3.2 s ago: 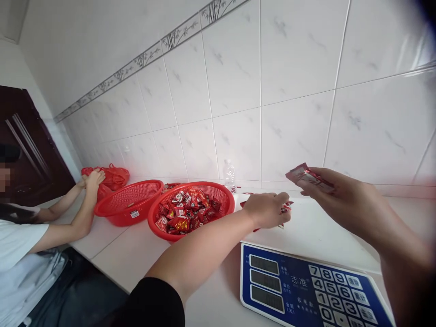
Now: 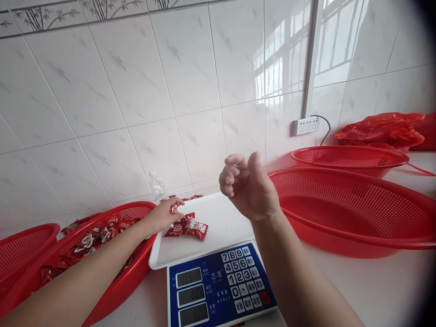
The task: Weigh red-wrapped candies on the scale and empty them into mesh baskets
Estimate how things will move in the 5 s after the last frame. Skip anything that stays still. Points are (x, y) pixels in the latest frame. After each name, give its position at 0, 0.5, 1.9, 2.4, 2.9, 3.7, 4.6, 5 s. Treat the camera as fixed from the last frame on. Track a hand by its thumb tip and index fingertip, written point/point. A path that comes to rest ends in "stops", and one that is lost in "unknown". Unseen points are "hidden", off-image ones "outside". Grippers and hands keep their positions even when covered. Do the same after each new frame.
bunch of red wrapped candies: (177, 221) (183, 220) (180, 232) stops
bunch of red candy packets: hidden hidden hidden hidden hidden (160, 210) (176, 227) (154, 251)
left hand: (185, 213)/(186, 204) (191, 223)/(188, 197) (158, 216)/(160, 213) unknown
right hand: (268, 143)/(233, 157) (195, 221)/(190, 217) (199, 224)/(193, 219) (196, 224)/(190, 213) (196, 223)/(190, 211) (197, 222)/(192, 211) (201, 236)/(197, 232) (169, 247)/(167, 232)

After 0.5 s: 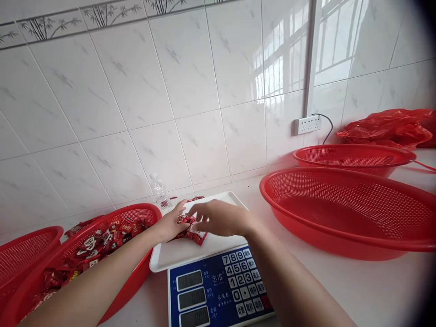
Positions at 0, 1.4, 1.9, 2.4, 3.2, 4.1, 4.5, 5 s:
bunch of red wrapped candies: (183, 223) (179, 236) stops
bunch of red candy packets: hidden hidden hidden hidden (158, 214) (173, 232) (150, 257) (152, 248)
left hand: (191, 226)/(188, 200) (158, 219)/(160, 217) unknown
right hand: (193, 225)/(189, 221) (198, 228)/(193, 223) (196, 227)/(190, 216) (195, 226)/(190, 215) (197, 226)/(192, 215) (201, 240)/(197, 236) (169, 251)/(166, 236) (152, 270)/(150, 251)

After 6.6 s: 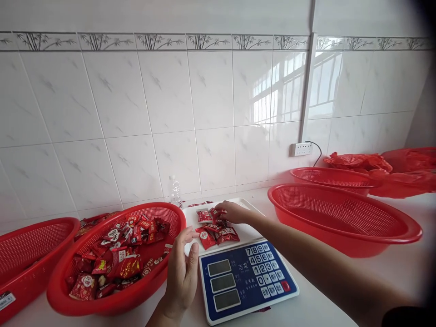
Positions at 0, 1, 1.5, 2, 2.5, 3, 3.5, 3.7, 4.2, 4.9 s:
bunch of red wrapped candies: (215, 225) (208, 225) (214, 207) hidden hidden hidden hidden hidden hidden hidden
bunch of red candy packets: (206, 227) (206, 227) (206, 227) (206, 227) (206, 227) (201, 224) (231, 197) (267, 187) hidden hidden
small red wrapped candy: hidden (188, 234) (194, 236) (193, 237) (192, 237) (194, 237) (195, 239) (198, 238) (205, 243) (216, 229)
left hand: (193, 245)/(191, 229) (182, 235)/(185, 231) (188, 235)/(190, 232) (188, 237)/(190, 232) (187, 237)/(190, 232) (189, 237)/(193, 233) (192, 237)/(195, 234) (195, 239)/(198, 235) (203, 245)/(203, 241) (206, 250)/(207, 238)
right hand: (220, 218)/(214, 212) (205, 243)/(201, 217) (212, 206)/(213, 211) (288, 188)/(293, 196) (218, 215)/(217, 205) (199, 236)/(196, 226) (225, 201)/(226, 199) (264, 188)/(266, 186) (244, 225)/(236, 211) (217, 229)/(210, 223)

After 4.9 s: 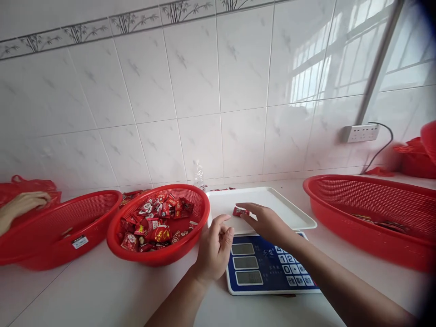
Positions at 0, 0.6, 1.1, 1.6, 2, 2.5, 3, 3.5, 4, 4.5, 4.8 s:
bunch of bright red candy packets: hidden hidden hidden (187, 216) (182, 209) (184, 219) (180, 216) (182, 215) (232, 197) (243, 204) (237, 211)
left hand: (231, 229)/(232, 218) (190, 193)/(188, 191) (190, 208)/(180, 201) (189, 224)/(189, 223) (188, 216)/(186, 212) (188, 228)/(189, 225) (184, 224)/(180, 222) (182, 220)/(183, 219) (232, 203)/(233, 201) (255, 201)/(248, 190) (247, 212)/(239, 195)
right hand: (242, 212)/(234, 205) (267, 220)/(258, 216) (267, 221)/(258, 216) (268, 222)/(259, 217) (269, 221)/(261, 217) (269, 220)/(260, 217) (269, 220)/(259, 217) (270, 217)/(260, 214) (272, 211)/(262, 209) (265, 213)/(256, 211) (263, 219)/(254, 218)

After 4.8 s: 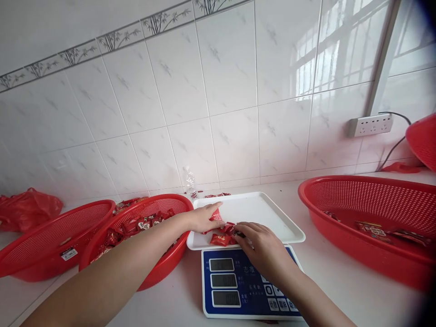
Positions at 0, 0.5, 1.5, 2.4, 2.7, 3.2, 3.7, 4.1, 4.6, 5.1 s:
dark red candy packet: hidden hidden hidden hidden hidden hidden hidden (171, 224) (199, 223) hidden
left hand: (226, 224)/(223, 205) (218, 219)/(223, 215) (168, 251)/(170, 240) (168, 260)/(178, 242) (168, 259)/(177, 247) (174, 245)/(181, 236) unknown

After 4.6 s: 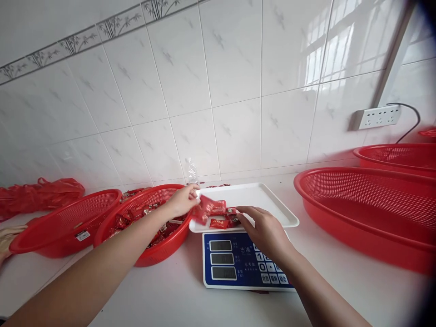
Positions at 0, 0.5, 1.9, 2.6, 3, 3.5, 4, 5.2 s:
dark red candy packet: (200, 210) hidden (209, 216) stops
small red candy with white label: hidden hidden hidden (179, 195) (226, 212) stops
left hand: (200, 199)/(201, 190) (239, 223)/(235, 200) (181, 230)/(183, 230) (185, 197)/(184, 197) (227, 211)/(227, 211) (203, 226)/(207, 217) (202, 225)/(203, 214) (199, 224)/(198, 209)
right hand: (240, 213)/(234, 210) (240, 217)/(233, 216) (243, 211)/(238, 208) (245, 209)/(239, 207) (246, 210)/(238, 206) (245, 212)/(239, 212) (237, 216)/(235, 201) (223, 221)/(216, 202)

